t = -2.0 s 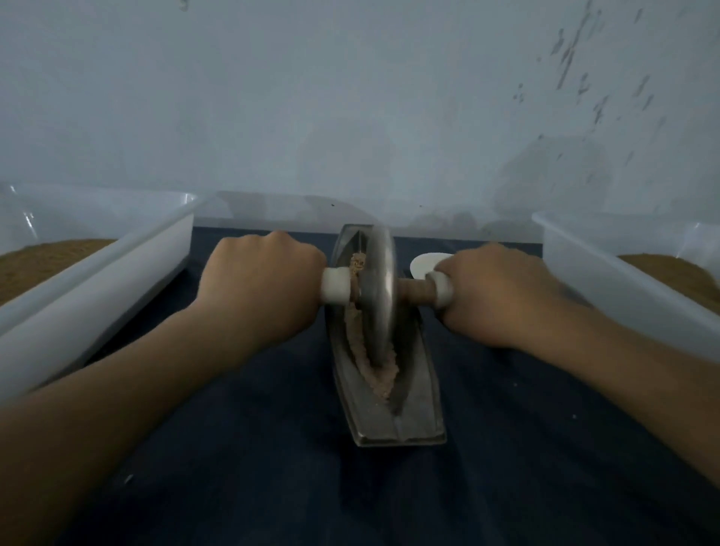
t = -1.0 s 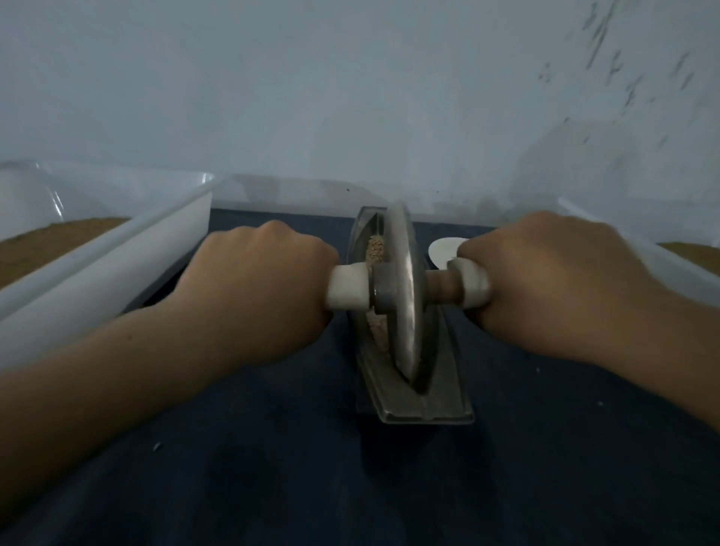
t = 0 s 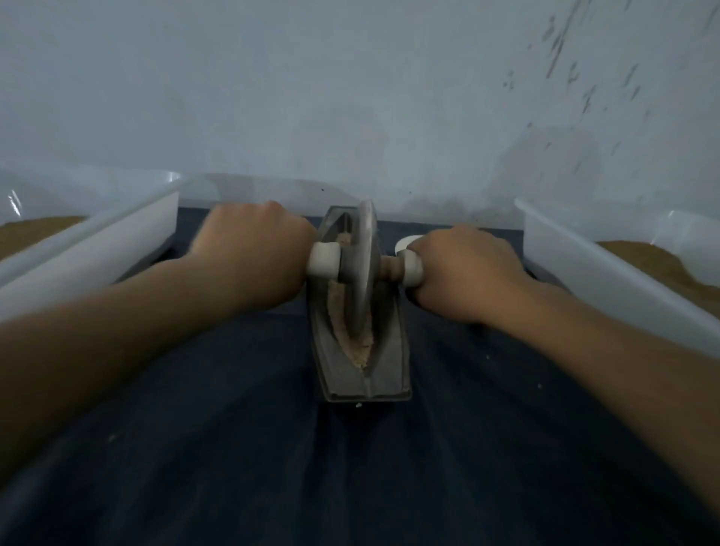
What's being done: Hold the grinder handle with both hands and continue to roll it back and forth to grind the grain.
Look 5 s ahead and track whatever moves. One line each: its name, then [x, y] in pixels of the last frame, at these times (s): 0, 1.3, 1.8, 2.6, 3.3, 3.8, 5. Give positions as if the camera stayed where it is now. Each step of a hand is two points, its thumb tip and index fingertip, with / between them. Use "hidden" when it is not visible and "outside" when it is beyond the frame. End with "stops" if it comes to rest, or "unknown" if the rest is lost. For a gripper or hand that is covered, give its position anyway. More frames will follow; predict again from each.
metal grinding wheel with taped handles: [363, 265] [357, 273] [368, 285] [360, 228] [359, 260] [349, 248] [348, 249]
left hand: [294, 259]/[289, 257] [277, 264]/[275, 262] [276, 284]/[273, 273] [302, 219]/[300, 216] [292, 265]/[291, 257] [294, 248]/[294, 248] [289, 256]/[288, 251]
right hand: [418, 279]/[427, 279] [414, 265]/[427, 265] [427, 297]/[443, 286] [399, 243]/[400, 242] [417, 271]/[429, 270] [400, 251]/[408, 248] [410, 254]/[414, 249]

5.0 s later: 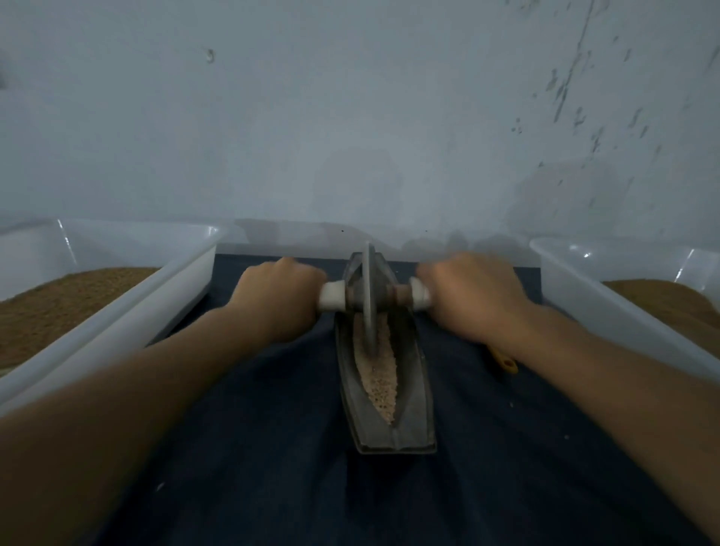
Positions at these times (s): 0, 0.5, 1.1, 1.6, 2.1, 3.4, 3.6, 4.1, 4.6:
metal grinding wheel with taped handles: [370, 296] [377, 274] [378, 279] [377, 280] [376, 287] [365, 286] [391, 324] [377, 317] [373, 302]
left hand: [314, 303]/[314, 299] [314, 277]/[315, 273] [311, 284]/[311, 280] [318, 278]/[320, 270] [313, 287]/[311, 284] [310, 300]/[309, 296] [296, 324]/[300, 312] [302, 324]/[299, 319] [306, 306]/[308, 303]
right hand: [428, 299]/[433, 295] [430, 289]/[429, 289] [440, 289]/[438, 291] [426, 286]/[426, 282] [430, 289]/[430, 284] [422, 283]/[416, 281] [452, 344]/[462, 330] [437, 318]/[441, 317] [427, 307]/[420, 300]

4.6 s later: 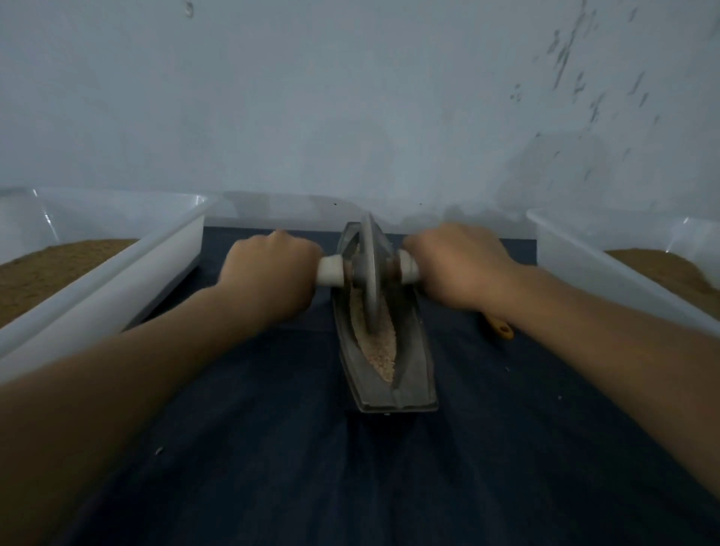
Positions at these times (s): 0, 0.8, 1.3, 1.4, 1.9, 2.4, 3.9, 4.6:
metal grinding wheel with taped handles: [370, 270] [384, 276] [389, 294] [378, 274] [389, 293] [385, 294] [365, 242] [385, 276]
left hand: [302, 275]/[304, 272] [306, 274]/[307, 271] [290, 295]/[291, 287] [302, 270]/[303, 268] [298, 288]/[298, 282] [302, 302]/[297, 294] [321, 254]/[317, 252] [315, 270]/[317, 268]
right hand: [424, 275]/[418, 268] [435, 288]/[438, 279] [460, 293]/[459, 286] [440, 271]/[438, 266] [449, 296]/[449, 284] [455, 300]/[454, 287] [420, 245]/[416, 237] [439, 286]/[444, 280]

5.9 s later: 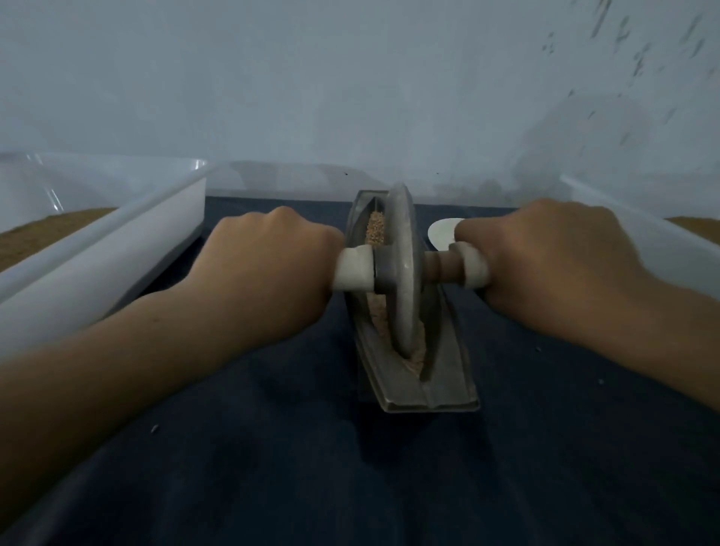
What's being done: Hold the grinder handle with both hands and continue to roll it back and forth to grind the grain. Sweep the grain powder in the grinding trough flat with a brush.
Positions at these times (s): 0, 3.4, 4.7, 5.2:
metal grinding wheel with taped handles: [403, 268] [298, 168] stops
left hand: [311, 273]/[312, 262] [301, 224]/[291, 225] stops
right hand: [484, 266]/[483, 259] [392, 138]/[412, 166] unknown

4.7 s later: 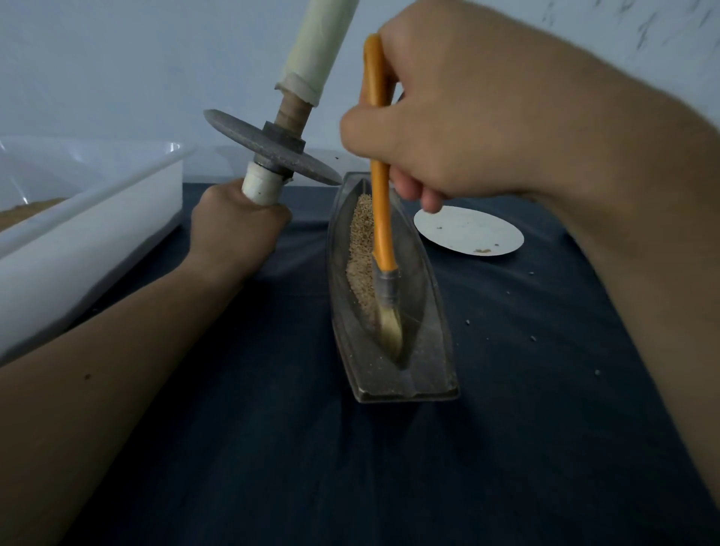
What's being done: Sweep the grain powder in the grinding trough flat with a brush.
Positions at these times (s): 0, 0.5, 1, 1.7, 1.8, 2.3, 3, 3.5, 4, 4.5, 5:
orange-handled brush: hidden hidden [367, 207] [402, 149] [406, 138] [386, 171] [397, 179] [393, 170] [394, 162] [393, 172] [398, 173]

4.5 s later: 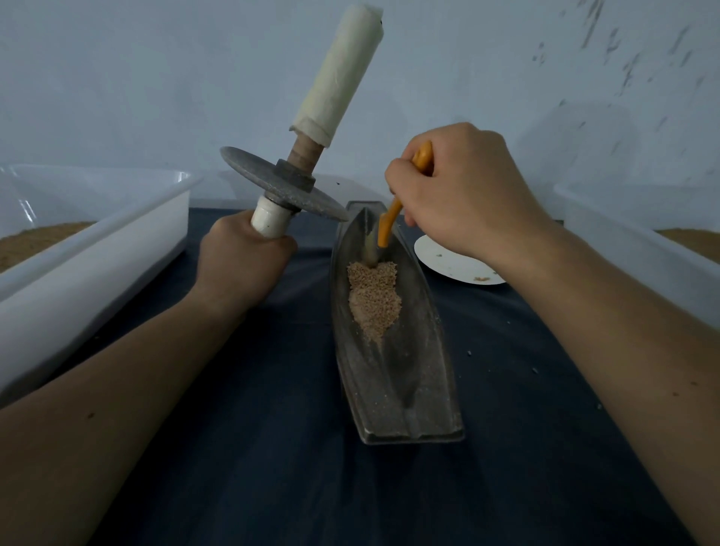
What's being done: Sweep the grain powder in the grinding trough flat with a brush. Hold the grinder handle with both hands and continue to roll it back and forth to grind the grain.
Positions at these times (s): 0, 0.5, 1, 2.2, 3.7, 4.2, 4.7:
metal grinding wheel with taped handles: [286, 185] [286, 185] [298, 190] [375, 234] [396, 276] [390, 270] [380, 264]
orange-handled brush: [395, 206] [399, 207] [480, 142] [496, 286] hidden hidden hidden
left hand: [288, 241]/[278, 243] [289, 242]/[279, 241] [290, 245]/[283, 247] [316, 235]/[320, 230] [303, 281]/[305, 269] [301, 283]/[301, 273] [302, 277]/[300, 265]
right hand: [401, 166]/[413, 197] [404, 164]/[414, 194] [500, 111]/[487, 143] [421, 250]/[433, 241] [453, 300]/[441, 286] [455, 278]/[474, 275] [442, 261]/[456, 264]

